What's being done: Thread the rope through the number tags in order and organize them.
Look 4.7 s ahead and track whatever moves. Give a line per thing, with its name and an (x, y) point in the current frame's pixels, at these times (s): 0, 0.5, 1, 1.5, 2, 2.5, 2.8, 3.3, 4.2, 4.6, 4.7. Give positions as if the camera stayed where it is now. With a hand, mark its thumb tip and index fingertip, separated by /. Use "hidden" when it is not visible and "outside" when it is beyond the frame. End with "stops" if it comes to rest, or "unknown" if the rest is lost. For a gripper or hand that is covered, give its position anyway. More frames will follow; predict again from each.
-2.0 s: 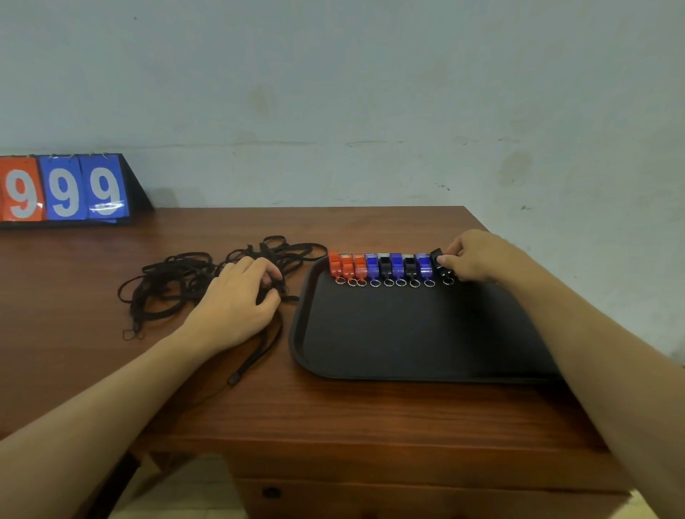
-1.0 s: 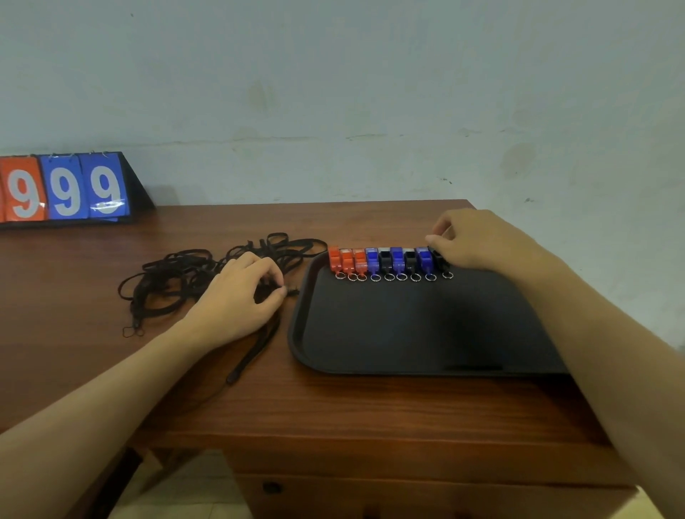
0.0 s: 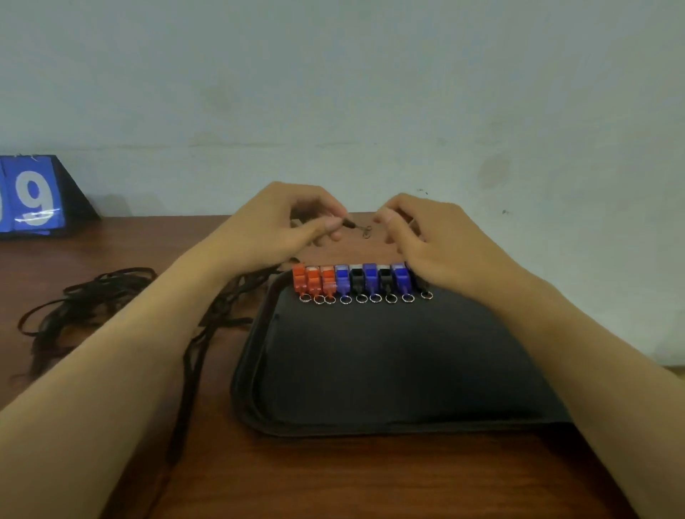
black lanyard: (300, 226) (312, 249) (345, 227) (341, 214) (363, 253) (362, 230) (364, 234) (389, 269) (392, 296) (394, 300) (387, 300)
left hand: (343, 222)/(348, 219) (351, 242)/(345, 222) (319, 227)/(319, 248) (286, 217)/(276, 246) (337, 217)/(331, 244) (325, 213)/(320, 241) (318, 228)/(312, 250) (287, 257)/(251, 278) (285, 280)/(239, 296) (286, 271)/(251, 291) (281, 263)/(254, 285)
right hand: (383, 209)/(377, 223) (358, 243)/(353, 244) (409, 214)/(421, 237) (473, 182)/(473, 211) (390, 191)/(372, 214) (390, 229)/(392, 250) (415, 215)/(410, 237) (497, 247)/(526, 257) (500, 267)/(530, 266) (504, 270)/(539, 251) (493, 267)/(522, 245)

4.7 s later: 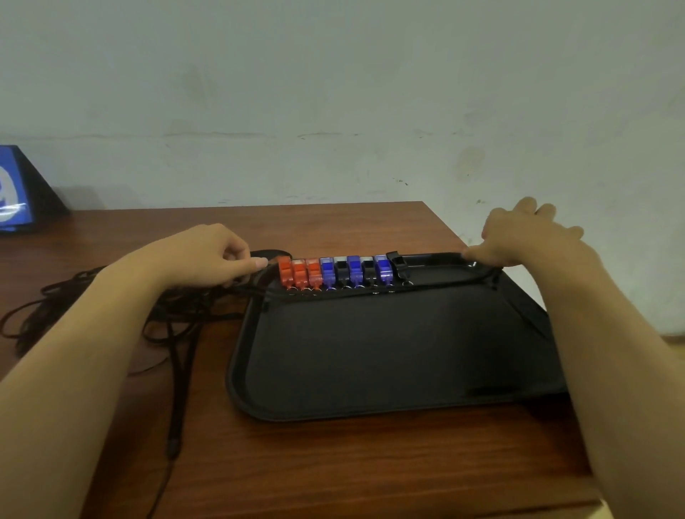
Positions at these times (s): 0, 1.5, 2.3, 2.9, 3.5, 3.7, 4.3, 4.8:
black lanyard: hidden (235, 236) (241, 272) (237, 213) (315, 234) (311, 237) (339, 235) (317, 225)
left hand: (268, 258)/(241, 280) (233, 208)/(226, 208) (238, 279)/(226, 285) (223, 187)/(225, 192) (312, 213)/(313, 240) (318, 220)/(321, 234) (330, 237)/(348, 219) (295, 258)/(298, 239)
right hand: (468, 258)/(494, 236) (404, 232)/(404, 241) (397, 237)/(397, 246) (396, 236)/(395, 245) (347, 241)/(325, 248) (342, 246)/(317, 238) (340, 229)/(332, 250) (371, 188)/(370, 213)

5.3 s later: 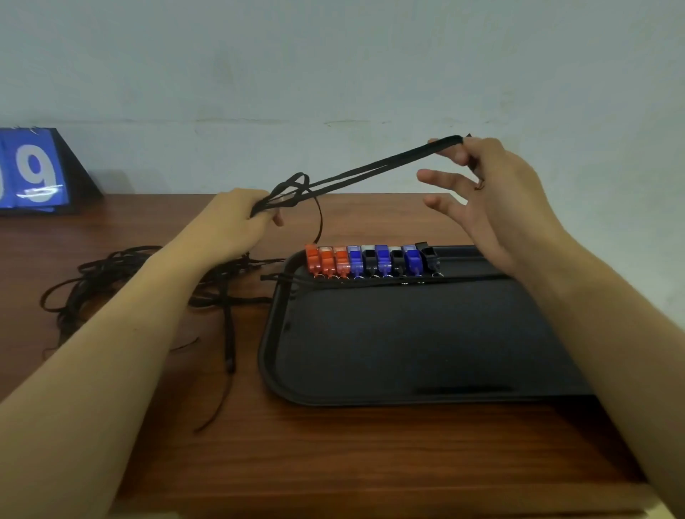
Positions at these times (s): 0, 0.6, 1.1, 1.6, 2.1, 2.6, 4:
black lanyard: (353, 175) (350, 219) (343, 265) (376, 250) (387, 213) (419, 252) (399, 235)
left hand: (273, 203)/(281, 223) (260, 207)/(276, 221) (319, 204)/(332, 202) (335, 220)/(359, 227) (249, 213)/(265, 226) (260, 243)/(253, 222) (304, 235)/(295, 263)
right hand: (462, 147)/(466, 167) (443, 161)/(450, 176) (368, 213)/(361, 240) (353, 242)/(358, 266) (406, 213)/(416, 240) (409, 212)/(405, 238) (500, 225)/(503, 244)

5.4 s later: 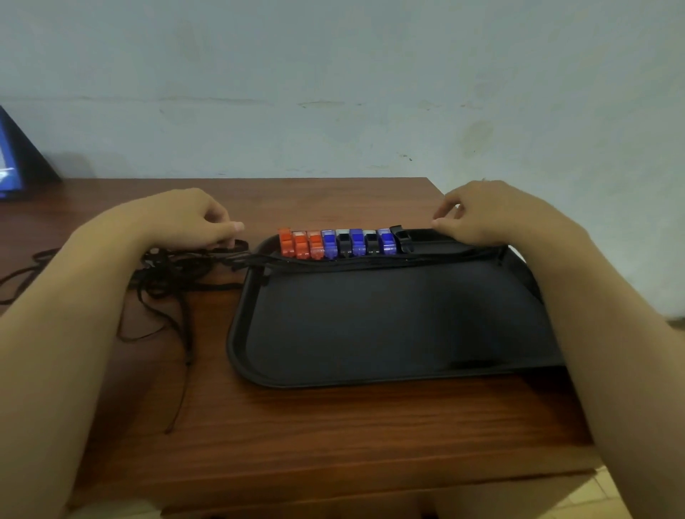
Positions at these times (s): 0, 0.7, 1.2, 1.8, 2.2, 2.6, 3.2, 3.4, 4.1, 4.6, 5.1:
black lanyard: hidden (197, 263) (204, 231) (197, 212) (201, 210) (221, 213) (268, 210) (284, 221) (314, 201) (304, 204) (289, 212)
left hand: (246, 224)/(230, 248) (220, 263)/(227, 255) (222, 206)/(214, 209) (215, 157)/(200, 149) (230, 157)/(224, 152) (238, 152)/(238, 163) (306, 212)/(314, 211) (327, 227)/(325, 228) (310, 203)/(310, 232) (278, 199)/(265, 229) (239, 201)/(225, 230)
right hand: (434, 219)/(433, 220) (373, 250)/(360, 251) (372, 243)/(361, 248) (372, 237)/(365, 244) (373, 235)/(365, 242) (372, 234)/(364, 243) (369, 202)/(361, 207) (356, 196)/(354, 211) (393, 144)/(357, 161) (393, 164)/(380, 198) (383, 210)/(386, 222)

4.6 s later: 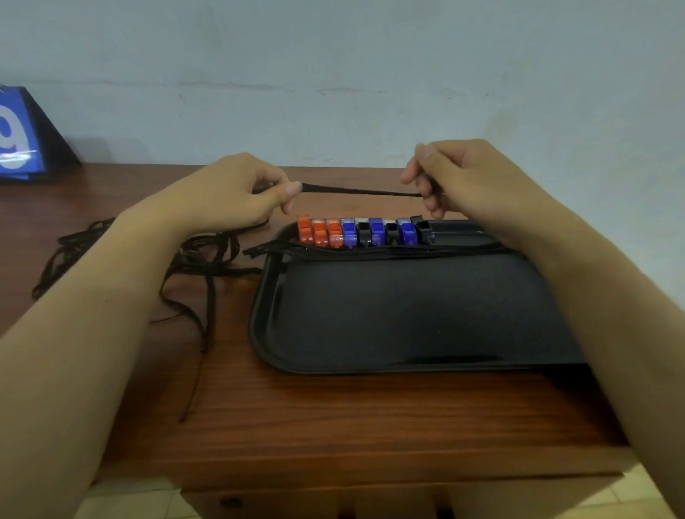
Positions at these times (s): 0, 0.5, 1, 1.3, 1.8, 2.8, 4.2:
black lanyard: (326, 189) (310, 198) (311, 179) (317, 155) (334, 178) (344, 181) (351, 188)
left hand: (300, 184)/(286, 214) (259, 186)/(245, 215) (249, 167)/(252, 190) (254, 135)/(264, 158) (256, 159)/(250, 183) (263, 169)/(247, 181) (254, 175)/(245, 187)
right hand: (421, 149)/(406, 185) (407, 198)/(410, 210) (428, 183)/(429, 194) (430, 181)/(432, 192) (450, 181)/(451, 190) (457, 186)/(457, 195) (465, 188)/(463, 197)

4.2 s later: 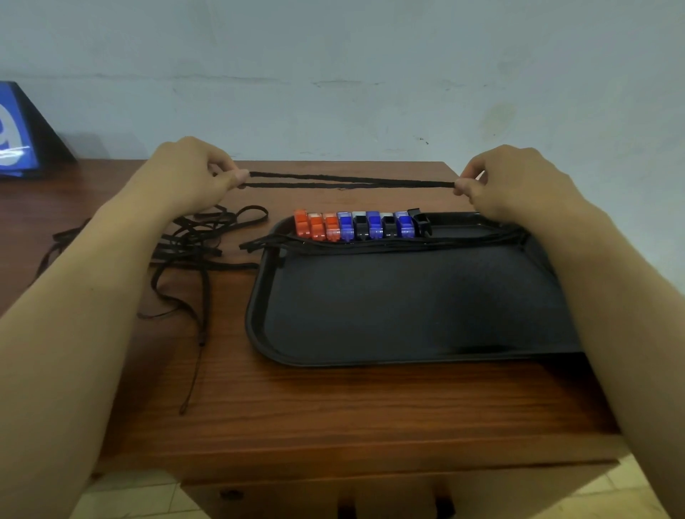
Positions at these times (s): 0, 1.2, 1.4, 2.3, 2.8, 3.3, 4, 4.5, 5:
black lanyard: (348, 181) (369, 207) (384, 198) (382, 243) stops
black lanyard: (219, 266) (219, 266) (219, 266) (219, 266) (221, 266) (215, 253) (204, 234) (184, 190) (257, 158)
left hand: (250, 168)/(240, 181) (271, 155)/(273, 162) (273, 175)/(265, 185) (275, 214)/(259, 237) (240, 269)/(248, 258) (240, 241)/(235, 245) (237, 228)/(232, 231) (197, 117)/(206, 124) (297, 147)/(303, 158)
right hand: (462, 180)/(460, 189) (507, 188)/(491, 189) (528, 201)/(515, 199) (505, 207)/(517, 197) (453, 200)/(458, 202) (446, 199)/(451, 199) (444, 199)/(448, 201) (443, 199)/(448, 202) (411, 183)/(405, 183)

